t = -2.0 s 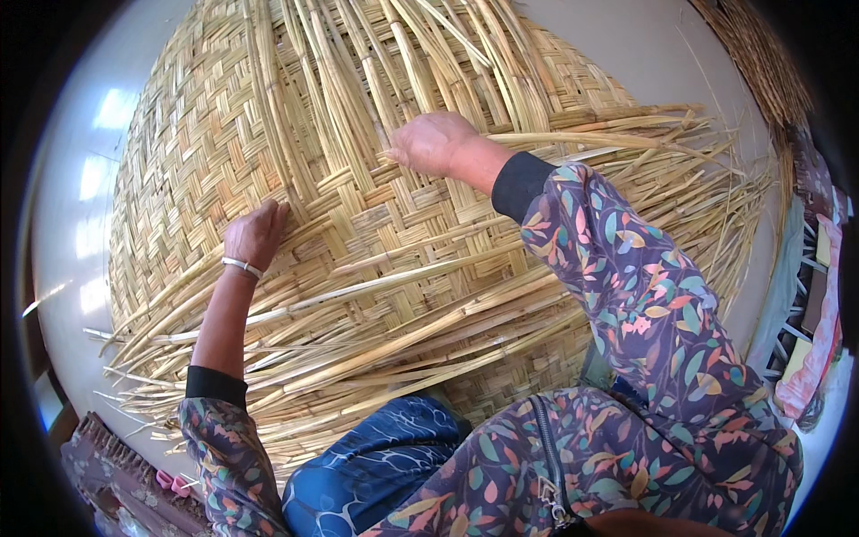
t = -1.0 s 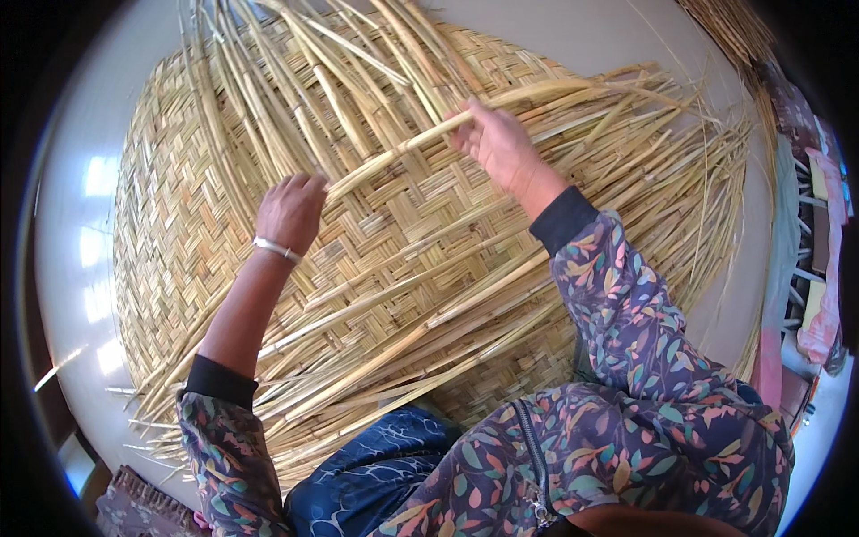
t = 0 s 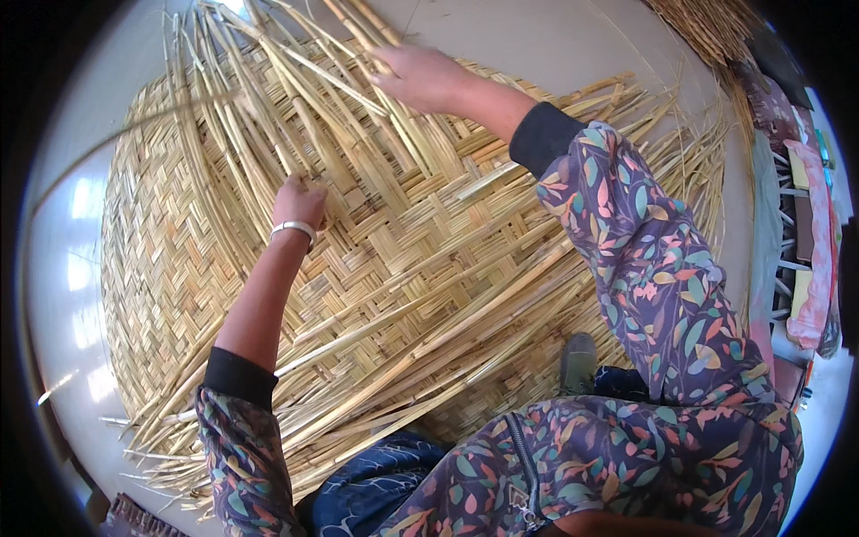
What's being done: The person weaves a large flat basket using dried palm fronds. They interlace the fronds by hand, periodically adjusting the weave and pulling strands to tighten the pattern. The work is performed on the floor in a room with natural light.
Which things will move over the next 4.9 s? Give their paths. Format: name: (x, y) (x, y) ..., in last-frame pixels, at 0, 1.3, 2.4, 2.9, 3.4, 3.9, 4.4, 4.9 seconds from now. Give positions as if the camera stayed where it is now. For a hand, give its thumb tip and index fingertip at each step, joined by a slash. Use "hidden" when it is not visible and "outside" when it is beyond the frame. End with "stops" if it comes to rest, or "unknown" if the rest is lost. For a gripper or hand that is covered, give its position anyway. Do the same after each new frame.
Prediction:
long flat tan reed strip: (221, 97) hidden hidden hidden (281, 48) (274, 64) (447, 91) (469, 94)
left hand: (321, 184)/(314, 178) (332, 166)/(327, 166) (309, 181)/(316, 165) (304, 170)/(319, 166) (334, 160)/(349, 167) (330, 158)/(342, 166) (326, 162)/(336, 172) (319, 173)/(334, 181)
right hand: (373, 75)/(379, 56) (380, 121)/(383, 120) (377, 110)/(378, 114) (349, 84)/(339, 110) (315, 99)/(316, 103) (303, 103)/(305, 108) (454, 66)/(456, 72) (501, 43)/(500, 56)

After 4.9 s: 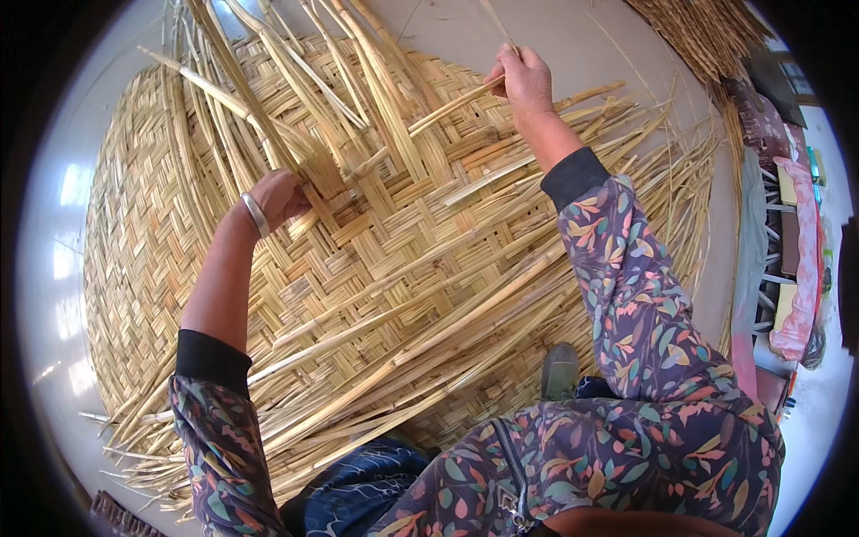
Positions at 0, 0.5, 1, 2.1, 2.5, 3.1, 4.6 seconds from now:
long flat tan reed strip: (463, 101) (464, 111) (470, 109) (464, 107) (466, 101) (464, 105) (460, 134)
left hand: (307, 173)/(322, 181) (305, 192)/(311, 196) (289, 175)/(298, 174) (367, 185)/(361, 168) (372, 160)/(364, 158) (376, 161)/(370, 157) (345, 247)/(325, 209)
right hand: (498, 51)/(497, 64) (531, 92)/(524, 104) (413, 137)/(421, 123) (409, 140)/(411, 129) (418, 131)/(410, 124) (416, 137)/(406, 133) (414, 156)/(404, 144)

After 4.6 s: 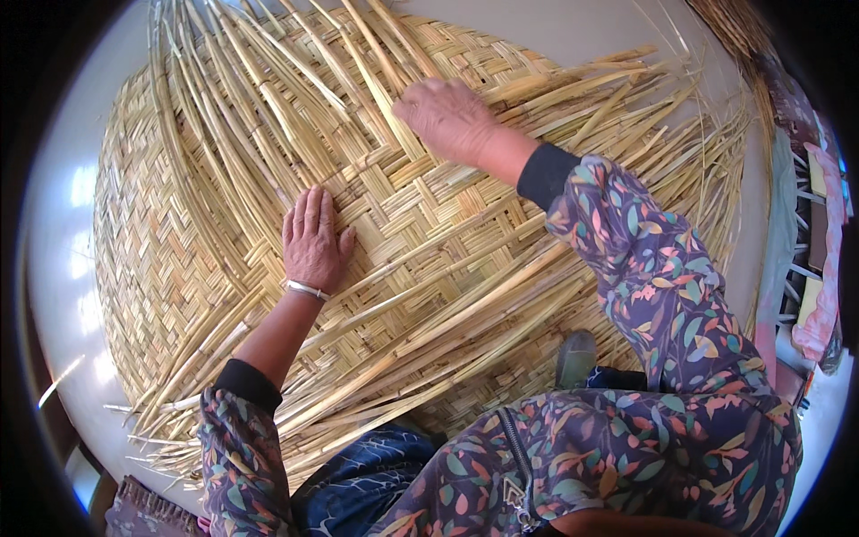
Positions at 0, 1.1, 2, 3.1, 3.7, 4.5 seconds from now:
long flat tan reed strip: (463, 105) (490, 97) (490, 97) (490, 97) (490, 97) hidden
pale flat reed strip: (463, 226) (463, 226) (463, 226) (504, 172) (466, 149) (438, 109)
narrow yellowish reed strip: hidden (510, 145) (469, 144) (424, 171) stops
left hand: (348, 229)/(325, 191) (326, 173)/(304, 173) (342, 251)/(343, 260) (323, 259)/(313, 273) (337, 216)/(330, 218) (304, 116)/(302, 128)
right hand: (415, 130)/(405, 118) (478, 144)/(478, 166) (509, 122)/(492, 129) (511, 171)/(523, 160) (407, 171)/(409, 152) (369, 83)/(375, 88)

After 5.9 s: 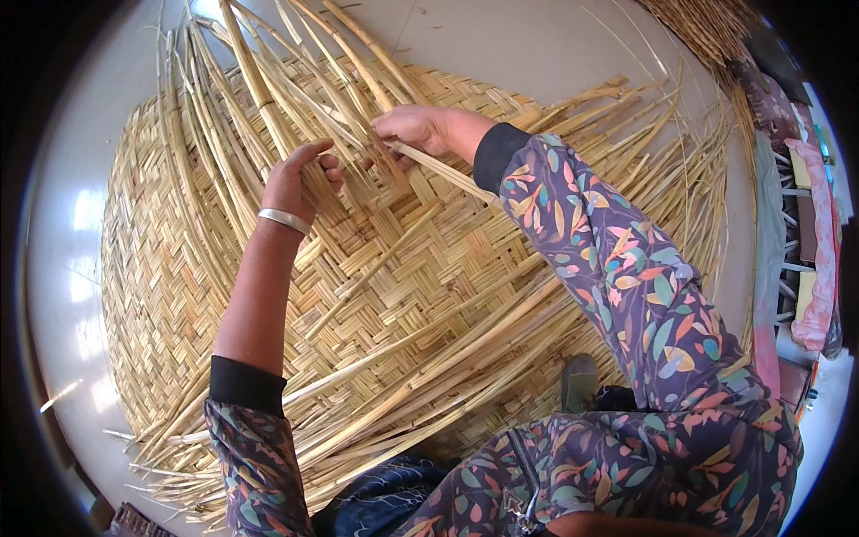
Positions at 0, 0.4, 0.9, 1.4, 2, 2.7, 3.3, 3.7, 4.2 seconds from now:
pale flat reed strip: (463, 180) (457, 195) (463, 195) (457, 195) (455, 180) (402, 142) (439, 114) (458, 121) (459, 124)
left hand: (315, 143)/(329, 142) (312, 147)/(328, 146) (314, 147)/(329, 147) (334, 152)/(344, 152) (335, 150)/(347, 142) (281, 185)/(284, 174) (292, 229)/(293, 221) (307, 209)/(293, 218) (293, 228)/(280, 240)
right hand: (370, 138)/(362, 150) (369, 140)/(360, 157) (365, 139)/(363, 156) (369, 143)/(364, 158) (380, 160)/(364, 161) (393, 167)/(384, 170) (402, 169)/(399, 159) (393, 162)/(399, 152) (400, 159)/(409, 149)

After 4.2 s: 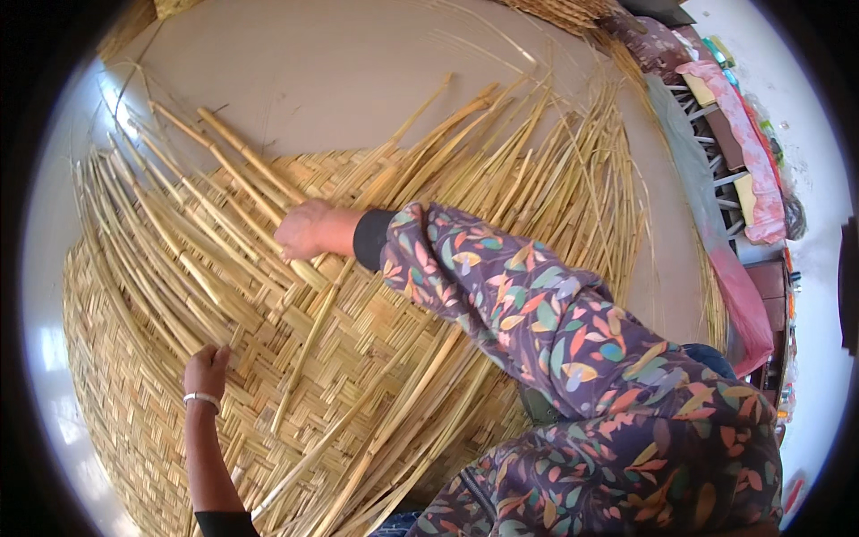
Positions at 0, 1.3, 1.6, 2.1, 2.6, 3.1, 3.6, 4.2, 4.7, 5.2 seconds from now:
pale flat reed strip: (326, 209) (274, 317) (260, 327) (256, 323) (255, 322) (273, 324) (274, 314) (271, 307) stops
narrow yellowish reed strip: (340, 279) (340, 279) (340, 279) (340, 279) (340, 279) (340, 279) (340, 279) (341, 283) (336, 274) (231, 327)
left hand: (225, 346)/(218, 360) (229, 364)/(235, 375) (191, 344)/(198, 337) (203, 326)/(203, 330) (217, 326)/(215, 340) (215, 350)/(213, 340) (226, 374)/(218, 359) (298, 402)/(285, 392) (312, 412)/(314, 414) (297, 418)/(298, 415)
right hand: (290, 258)/(296, 245) (252, 349)/(249, 345) (238, 350)/(243, 341) (229, 339)/(241, 330) (231, 331)/(238, 324) (244, 335)/(236, 331) (264, 348)/(246, 345) (324, 386)/(320, 378) (308, 383)/(304, 380) (261, 433)/(264, 419)

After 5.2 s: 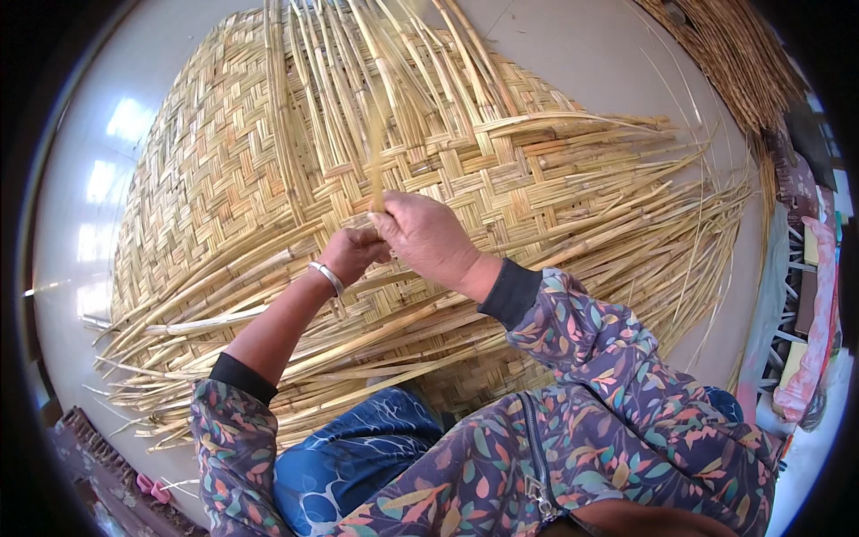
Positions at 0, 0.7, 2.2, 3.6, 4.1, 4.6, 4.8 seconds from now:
narrow yellowish reed strip: (377, 141) (394, 80) (334, 166) (286, 165) (268, 138) (280, 102) (284, 104)
left hand: (387, 245)/(389, 245) (355, 131)/(351, 132) (283, 192)/(280, 186) (293, 170)/(286, 159) (290, 169)/(264, 133) (294, 143)/(274, 129) (299, 147)/(288, 142)
right hand: (374, 219)/(383, 212) (398, 147)/(402, 145) (386, 153)/(394, 152) (325, 172)/(332, 167) (328, 165)/(336, 164) stops

